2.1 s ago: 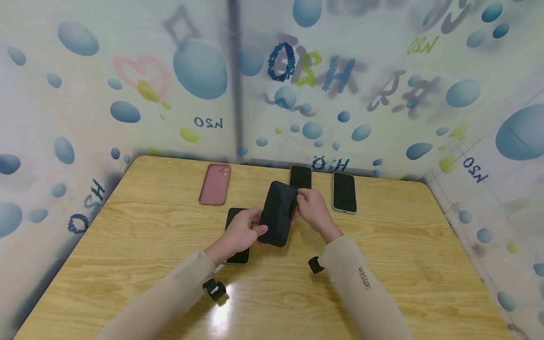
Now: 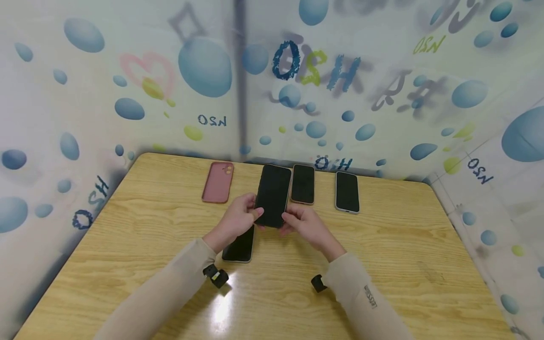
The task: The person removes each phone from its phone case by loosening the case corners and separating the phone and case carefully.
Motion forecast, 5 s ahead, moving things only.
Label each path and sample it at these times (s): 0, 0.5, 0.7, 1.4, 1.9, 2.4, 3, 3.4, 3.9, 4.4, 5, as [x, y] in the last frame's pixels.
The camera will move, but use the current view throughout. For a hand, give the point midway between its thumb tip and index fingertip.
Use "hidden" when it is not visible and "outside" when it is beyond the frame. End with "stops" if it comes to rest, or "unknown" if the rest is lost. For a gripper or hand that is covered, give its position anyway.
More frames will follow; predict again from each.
right hand: [276, 216] [274, 218] [274, 216] [272, 217] [274, 218] [274, 215] [276, 219] [277, 224] [272, 227] [274, 228] [276, 225]

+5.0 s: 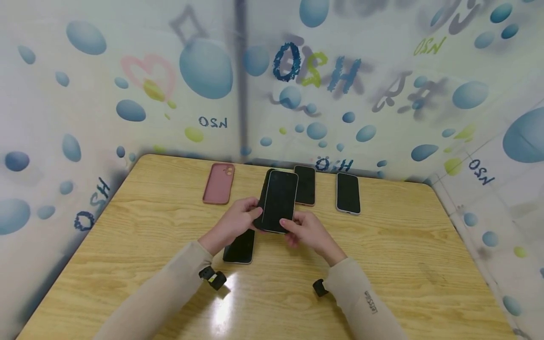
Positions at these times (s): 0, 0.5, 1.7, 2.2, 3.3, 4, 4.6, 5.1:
black-screen smartphone: [280, 201] [279, 201] [289, 203] [291, 207] [288, 225] [284, 235] stops
black phone case: [265, 198] [263, 199] [264, 193] [262, 190] [261, 188] stops
left hand: [260, 210] [257, 208] [247, 198] [244, 195] [244, 193] [244, 193] stops
right hand: [277, 227] [280, 225] [289, 228] [292, 231] [291, 250] [288, 259] [288, 264] [290, 263]

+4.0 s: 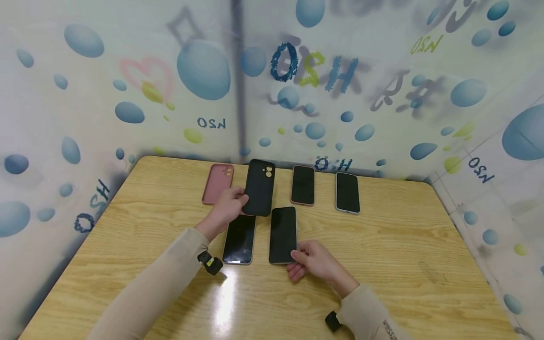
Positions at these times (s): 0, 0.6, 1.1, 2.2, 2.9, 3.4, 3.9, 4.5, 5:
left hand: [243, 193] [241, 192] [241, 190] [243, 187] [239, 186] [240, 185] [238, 185] [248, 186] [255, 194]
right hand: [287, 259] [288, 264] [290, 263] [305, 241] [307, 240] [307, 240] [308, 232] [312, 206] [313, 197]

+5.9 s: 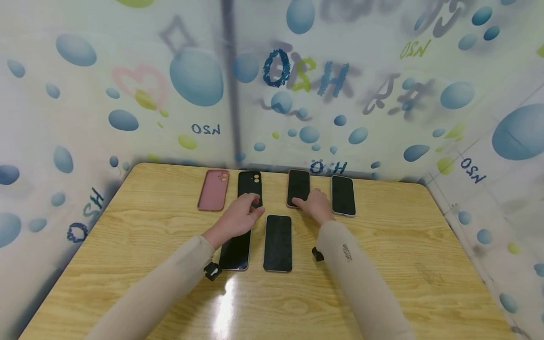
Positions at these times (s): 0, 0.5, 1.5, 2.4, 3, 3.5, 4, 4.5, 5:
black-screen smartphone: [298, 188] [298, 188] [299, 189] [302, 193] [294, 194] [291, 194] [290, 199] [292, 206] [294, 209]
pink phone case: [298, 189] [299, 189] [299, 190] [302, 194] [294, 195] [291, 195] [290, 200] [292, 207] [294, 210]
left hand: [257, 202] [255, 201] [252, 198] [265, 198] [273, 201] [281, 206] [278, 211] [277, 217] [280, 220]
right hand: [300, 196] [297, 202] [303, 199] [307, 206] [301, 209] [297, 210] [297, 214] [301, 193] [305, 194]

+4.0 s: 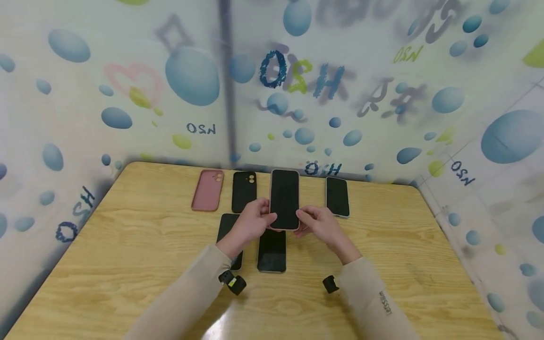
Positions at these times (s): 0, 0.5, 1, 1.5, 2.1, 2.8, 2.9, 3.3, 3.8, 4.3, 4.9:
black-screen smartphone: [285, 199] [287, 207] [289, 210] [289, 209] [290, 211] [289, 210] [289, 210] [290, 208] [285, 204] stops
pink phone case: [285, 200] [287, 208] [289, 210] [289, 210] [290, 211] [289, 210] [289, 210] [290, 208] [285, 204] stops
right hand: [291, 215] [296, 194] [300, 195] [300, 193] [301, 194] [301, 190] [300, 190] [298, 189] [293, 197] [287, 216] [286, 223]

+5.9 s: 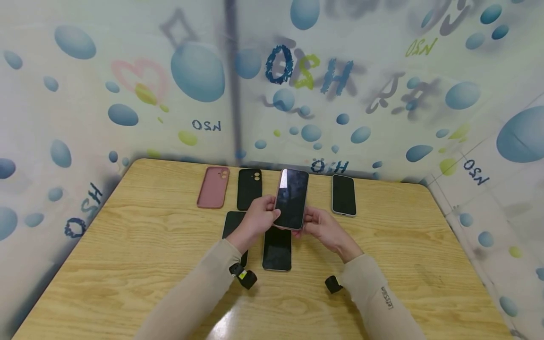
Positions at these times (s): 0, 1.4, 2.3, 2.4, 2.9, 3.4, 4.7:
black-screen smartphone: [292, 198] [289, 196] [296, 198] [296, 197] [300, 197] [302, 195] [319, 206]
pink phone case: [291, 198] [288, 196] [285, 197] [285, 196] [284, 196] [284, 195] [286, 185]
left hand: [277, 207] [276, 205] [282, 208] [283, 208] [281, 206] [279, 204] [273, 193]
right hand: [291, 219] [295, 229] [296, 227] [297, 227] [302, 222] [307, 220] [322, 228]

